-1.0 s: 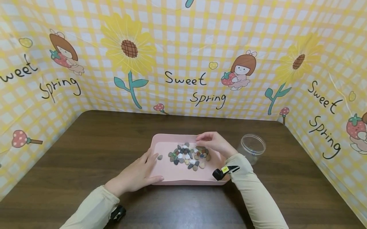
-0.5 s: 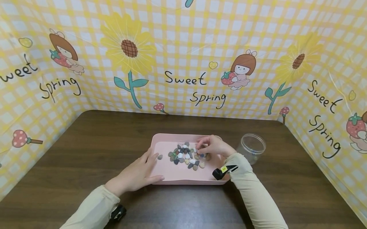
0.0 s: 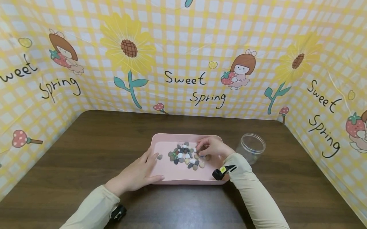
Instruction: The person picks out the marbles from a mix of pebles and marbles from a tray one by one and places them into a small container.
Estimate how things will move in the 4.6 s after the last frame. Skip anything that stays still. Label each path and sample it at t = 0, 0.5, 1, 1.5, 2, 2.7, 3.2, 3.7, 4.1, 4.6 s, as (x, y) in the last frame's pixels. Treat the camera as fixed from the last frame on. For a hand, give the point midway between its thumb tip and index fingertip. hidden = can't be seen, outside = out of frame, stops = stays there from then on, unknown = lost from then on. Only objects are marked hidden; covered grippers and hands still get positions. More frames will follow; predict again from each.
dark red marble: (197, 153) (197, 153) (197, 152) (196, 146) (198, 144) (202, 141) (206, 140) (211, 138) (214, 137) (223, 135)
right hand: (192, 152) (192, 153) (190, 151) (190, 146) (191, 143) (195, 141) (199, 139) (204, 138) (208, 137) (216, 134)

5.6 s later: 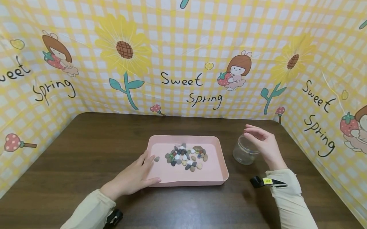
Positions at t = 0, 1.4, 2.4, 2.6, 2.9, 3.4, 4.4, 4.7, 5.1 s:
right hand: (237, 132) (247, 139) (240, 129) (229, 130) (213, 133) (197, 137) (191, 150) (191, 153) (193, 155)

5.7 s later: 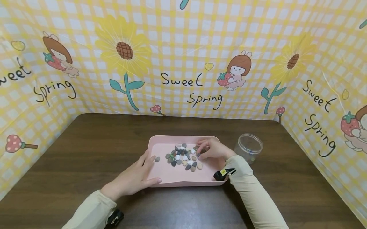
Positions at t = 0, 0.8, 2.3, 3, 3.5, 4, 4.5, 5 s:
blue marble: (198, 155) (198, 147) (211, 141) (224, 139) (236, 135) (244, 136) (250, 137) (253, 138)
right hand: (192, 155) (193, 147) (204, 141) (217, 139) (229, 136) (236, 136) (242, 136) (246, 138)

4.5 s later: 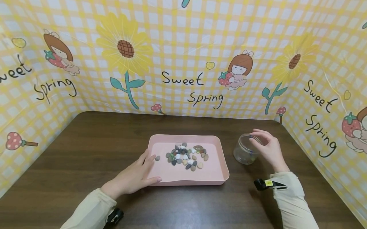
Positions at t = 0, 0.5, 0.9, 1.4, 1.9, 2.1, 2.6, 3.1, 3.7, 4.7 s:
blue marble: (251, 137) (254, 138) (241, 158) (241, 158) (241, 158) (241, 158) (241, 158) hidden hidden hidden
right hand: (243, 136) (247, 138) (249, 139) (248, 137) (238, 131) (227, 131) (208, 132) (198, 133) (193, 140) (192, 150)

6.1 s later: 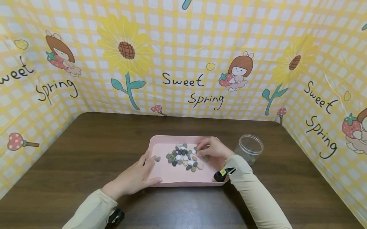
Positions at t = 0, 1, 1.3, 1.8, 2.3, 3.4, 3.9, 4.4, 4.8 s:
yellow-green marble: (197, 151) (199, 143) (202, 142) (206, 140) (214, 138) (239, 135) (248, 136) (253, 137) (254, 138)
right hand: (192, 151) (194, 142) (196, 141) (200, 139) (208, 138) (233, 134) (242, 135) (247, 137) (248, 138)

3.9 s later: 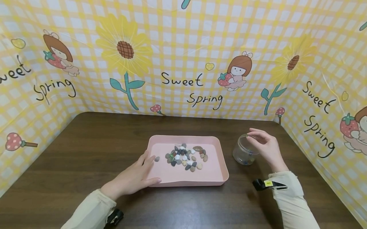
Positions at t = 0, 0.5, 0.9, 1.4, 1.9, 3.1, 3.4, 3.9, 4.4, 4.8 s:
right hand: (241, 135) (246, 136) (247, 138) (248, 140) (249, 139) (206, 134) (199, 137) (194, 145) (194, 150) (195, 151)

